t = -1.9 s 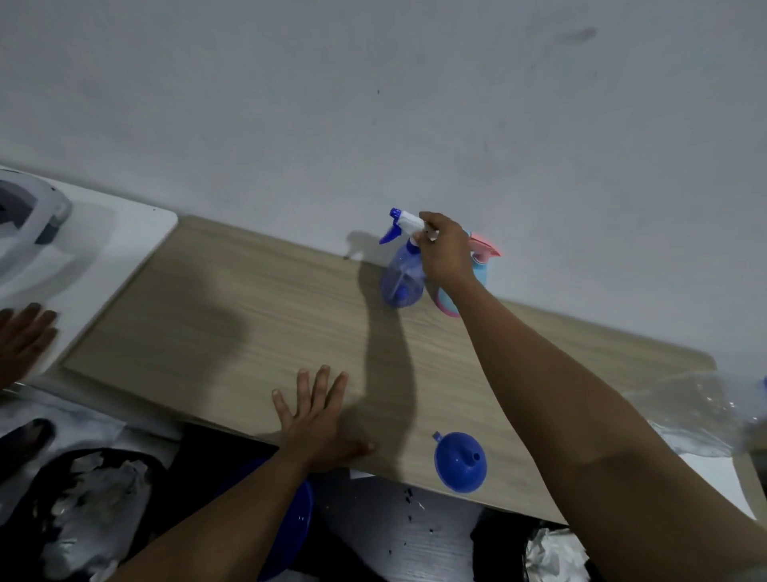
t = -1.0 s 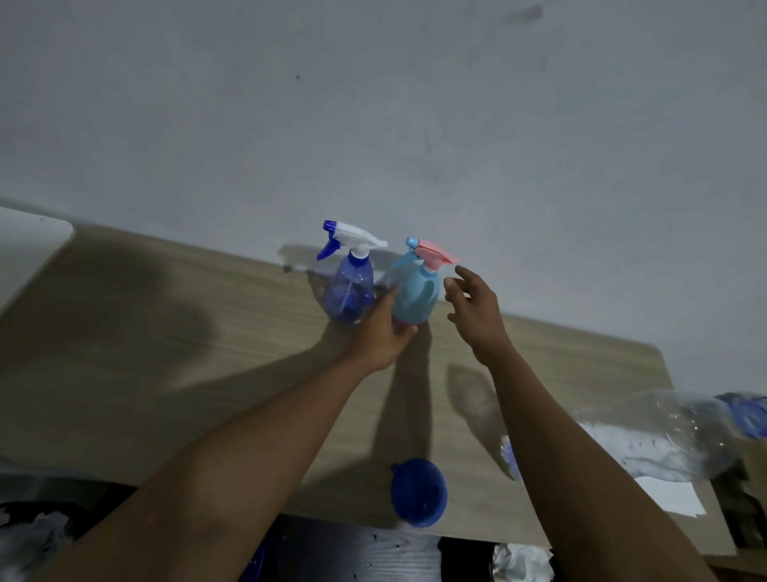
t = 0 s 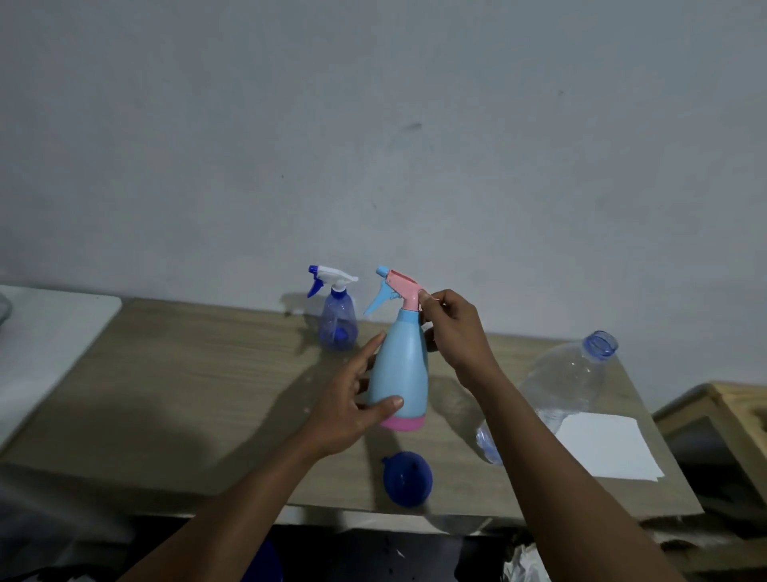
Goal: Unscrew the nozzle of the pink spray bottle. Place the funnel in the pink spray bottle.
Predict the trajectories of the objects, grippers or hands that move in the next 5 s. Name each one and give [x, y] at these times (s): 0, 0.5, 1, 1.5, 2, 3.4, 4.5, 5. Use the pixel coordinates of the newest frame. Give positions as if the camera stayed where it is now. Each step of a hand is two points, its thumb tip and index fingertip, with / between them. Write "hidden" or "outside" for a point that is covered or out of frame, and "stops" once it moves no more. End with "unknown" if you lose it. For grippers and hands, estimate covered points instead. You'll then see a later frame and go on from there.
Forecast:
light blue spray bottle with pink base: [400, 374] [390, 447] [384, 460] [383, 453] [383, 454] [347, 447] [352, 444] [356, 440]
pink and blue spray nozzle: [400, 286] [386, 342] [394, 347] [394, 341] [394, 343] [433, 373] [428, 399] [428, 399]
blue funnel: [407, 478] [407, 478] [407, 478] [407, 478] [407, 478] [407, 478] [407, 478] [418, 458]
left hand: [407, 399]/[386, 335] [401, 462]/[378, 377] [389, 480]/[381, 385] [388, 475]/[378, 382] [390, 479]/[377, 386] [358, 480]/[340, 414] [350, 478]/[337, 421] [353, 471]/[340, 416]
right hand: [424, 291]/[424, 314] [394, 346]/[396, 345] [398, 360]/[400, 346] [400, 359]/[399, 344] [406, 360]/[401, 349] [452, 379]/[441, 379] [410, 500]/[422, 448] [403, 478]/[425, 444]

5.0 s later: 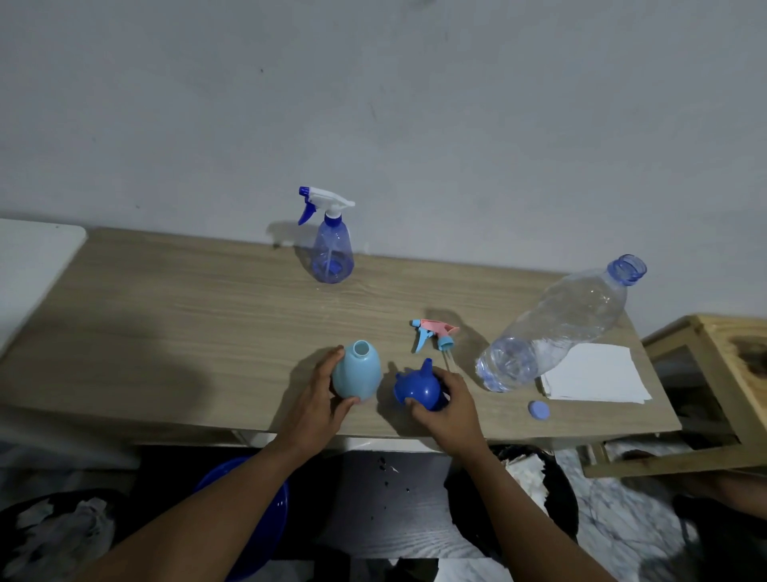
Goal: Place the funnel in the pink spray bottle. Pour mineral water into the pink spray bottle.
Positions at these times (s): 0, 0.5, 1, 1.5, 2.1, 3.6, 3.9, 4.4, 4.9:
blue funnel: [418, 386] [411, 347] [382, 326] [361, 336] stops
clear plastic water bottle: [557, 325] [557, 325] [557, 325] [557, 325] [555, 327] [523, 381] [530, 380] [528, 382] [539, 359]
left hand: [355, 400]/[340, 348] [353, 399]/[341, 347] [344, 403]/[336, 357] [357, 408]/[336, 356] [377, 368]/[343, 317] stops
right hand: [406, 405]/[427, 373] [409, 338]/[420, 318] [351, 350]/[374, 303] [415, 309]/[408, 305] [539, 313]/[606, 294] [455, 377]/[447, 305] [457, 379]/[445, 307] [451, 381]/[445, 307] [510, 327]/[561, 278]

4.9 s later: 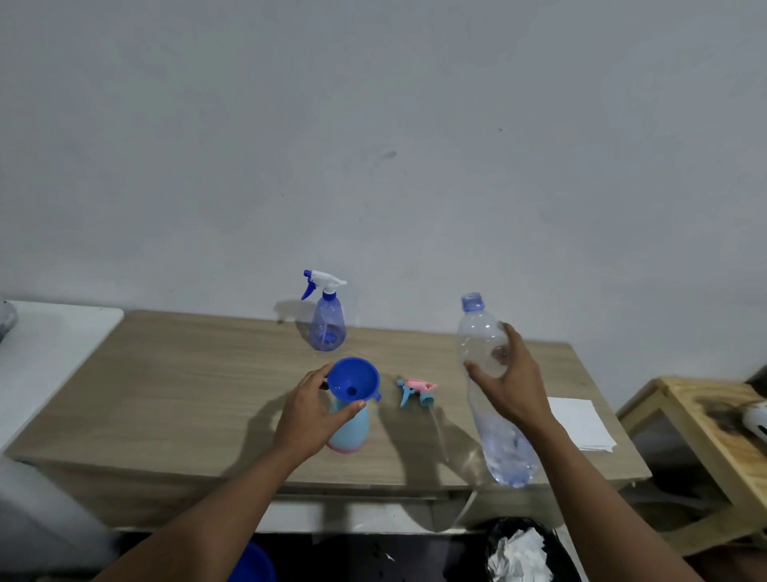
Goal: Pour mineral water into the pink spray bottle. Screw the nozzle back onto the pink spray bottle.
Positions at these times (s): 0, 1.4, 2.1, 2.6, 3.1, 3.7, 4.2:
light blue spray bottle with pink base: [349, 428] [349, 428] [347, 418] [347, 413] [349, 416] [344, 397] [373, 386]
pink and blue spray nozzle: [418, 388] [418, 388] [418, 388] [418, 388] [409, 377] [413, 330] [436, 229]
blue funnel: [354, 380] [353, 379] [411, 386] [389, 445] [396, 450] stops
clear plastic water bottle: [494, 391] [502, 375] stops
left hand: [363, 404]/[339, 366] [347, 452]/[331, 410] [349, 443]/[335, 404] [352, 433]/[338, 390] [355, 435]/[339, 394] [353, 411]/[333, 367] [382, 407]/[365, 354]
right hand: [465, 362]/[499, 324] [355, 400]/[379, 348] [398, 397]/[423, 359] [387, 462]/[390, 425] [412, 392]/[413, 382] [418, 344]/[426, 331] [428, 248]/[447, 233]

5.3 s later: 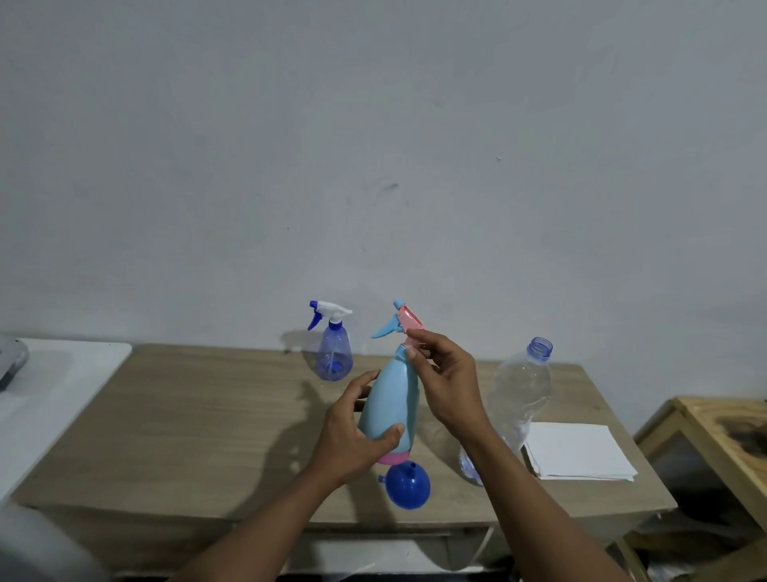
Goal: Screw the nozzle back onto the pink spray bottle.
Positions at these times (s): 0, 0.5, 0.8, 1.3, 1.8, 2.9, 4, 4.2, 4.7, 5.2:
light blue spray bottle with pink base: [391, 404] [390, 404] [390, 405] [391, 399] [390, 406] [400, 414] [416, 437] [426, 467] [474, 524] [419, 394]
pink and blue spray nozzle: [406, 320] [408, 325] [410, 325] [407, 319] [408, 324] [414, 325] [427, 345] [423, 378] [443, 433] [415, 328]
left hand: [406, 427]/[381, 372] [408, 429]/[380, 369] [408, 431]/[383, 370] [409, 428]/[381, 368] [410, 435]/[383, 372] [414, 436]/[388, 372] [418, 474]/[401, 408] [383, 477]/[362, 443] [321, 495]/[285, 455] [334, 493]/[287, 437]
right hand: [408, 350]/[407, 331] [411, 355]/[408, 347] [403, 359]/[409, 347] [408, 349]/[408, 338] [402, 354]/[405, 342] [406, 354]/[412, 337] [413, 346]/[405, 329] [410, 374]/[396, 384] [428, 428]/[433, 458] [413, 331]/[421, 345]

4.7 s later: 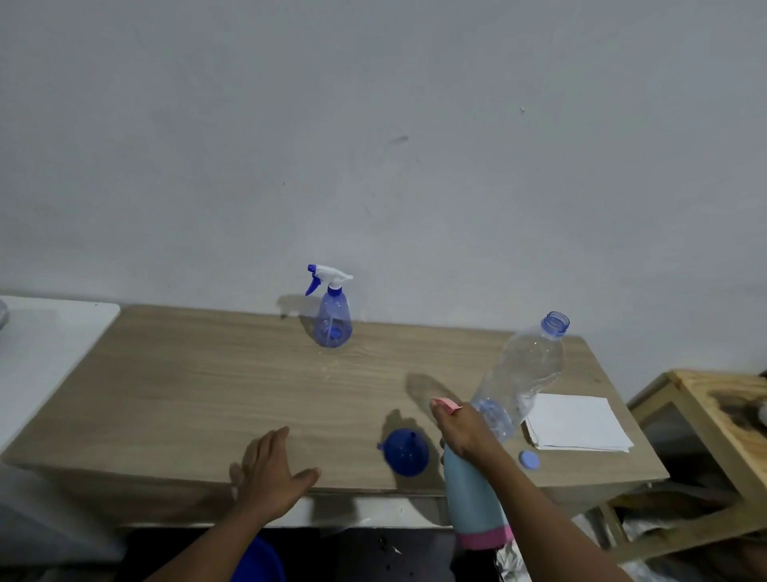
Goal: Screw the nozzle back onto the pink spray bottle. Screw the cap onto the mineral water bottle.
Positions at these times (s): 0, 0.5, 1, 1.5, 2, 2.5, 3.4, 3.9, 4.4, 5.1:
light blue spray bottle with pink base: [472, 492] [422, 365] [374, 318] stops
pink and blue spray nozzle: [447, 406] [423, 298] [373, 280] stops
clear plastic water bottle: [519, 378] [519, 378] [519, 378] [519, 378] [519, 378] [519, 378] [531, 387] [535, 388] [531, 387] [542, 388]
blue bottle cap: [530, 460] [530, 460] [530, 460] [530, 460] [530, 460] [541, 462] [591, 321] [592, 321] [599, 320] [602, 324]
left hand: [320, 462]/[284, 422] [333, 461]/[286, 403] [334, 465]/[288, 404] [333, 461]/[286, 403] [334, 461]/[302, 414] [492, 412]/[467, 360] [534, 390]/[528, 340] [533, 390]/[528, 341] [530, 391]/[516, 341] [531, 393]/[524, 340]
right hand: [431, 399]/[435, 430] [419, 301]/[427, 315] [379, 291]/[377, 286] [387, 296]/[398, 271] [476, 463]/[466, 451] [541, 471]/[525, 461] [574, 320]/[555, 304] [564, 321]/[544, 304] [557, 325]/[552, 316] [560, 333]/[557, 308]

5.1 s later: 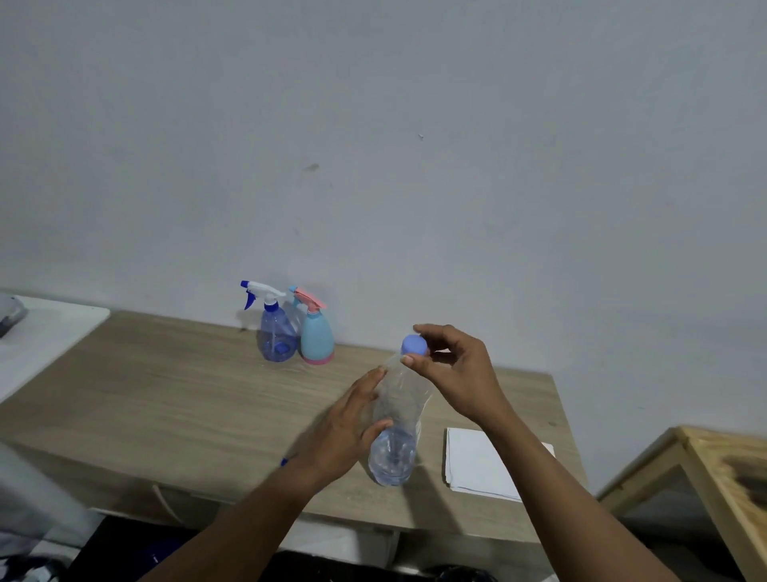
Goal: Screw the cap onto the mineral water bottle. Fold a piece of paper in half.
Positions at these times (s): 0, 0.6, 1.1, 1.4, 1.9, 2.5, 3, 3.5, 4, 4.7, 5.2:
blue funnel: [285, 462] [307, 468] [317, 415] [337, 365] [353, 360] stops
clear plastic water bottle: [399, 415] [402, 408] [402, 386] [392, 321] [396, 302] [387, 306] stops
blue bottle cap: [415, 347] [416, 348] [414, 326] [399, 267] [401, 253] stops
white sheet of paper: [479, 463] [479, 463] [479, 463] [479, 463] [479, 463] [479, 463] [479, 463] [479, 463] [479, 463] [519, 450] [450, 391]
left hand: [393, 421]/[383, 363] [318, 486]/[295, 446] [316, 434]/[309, 406] [337, 371]/[330, 350] [350, 366]/[342, 347] [350, 382]/[338, 359] [447, 449]/[442, 439] [451, 443]/[450, 437] [453, 450]/[450, 447] [477, 426]/[484, 422] [433, 371]/[442, 361]
right hand: [404, 357]/[412, 331] [376, 469]/[399, 422] [368, 440]/[391, 412] [364, 369]/[385, 347] [367, 352]/[390, 334] [402, 379]/[429, 359] [543, 464]/[546, 454] [539, 475]/[537, 459] [540, 474]/[539, 458] [538, 455]/[553, 423] [480, 408]/[487, 396]

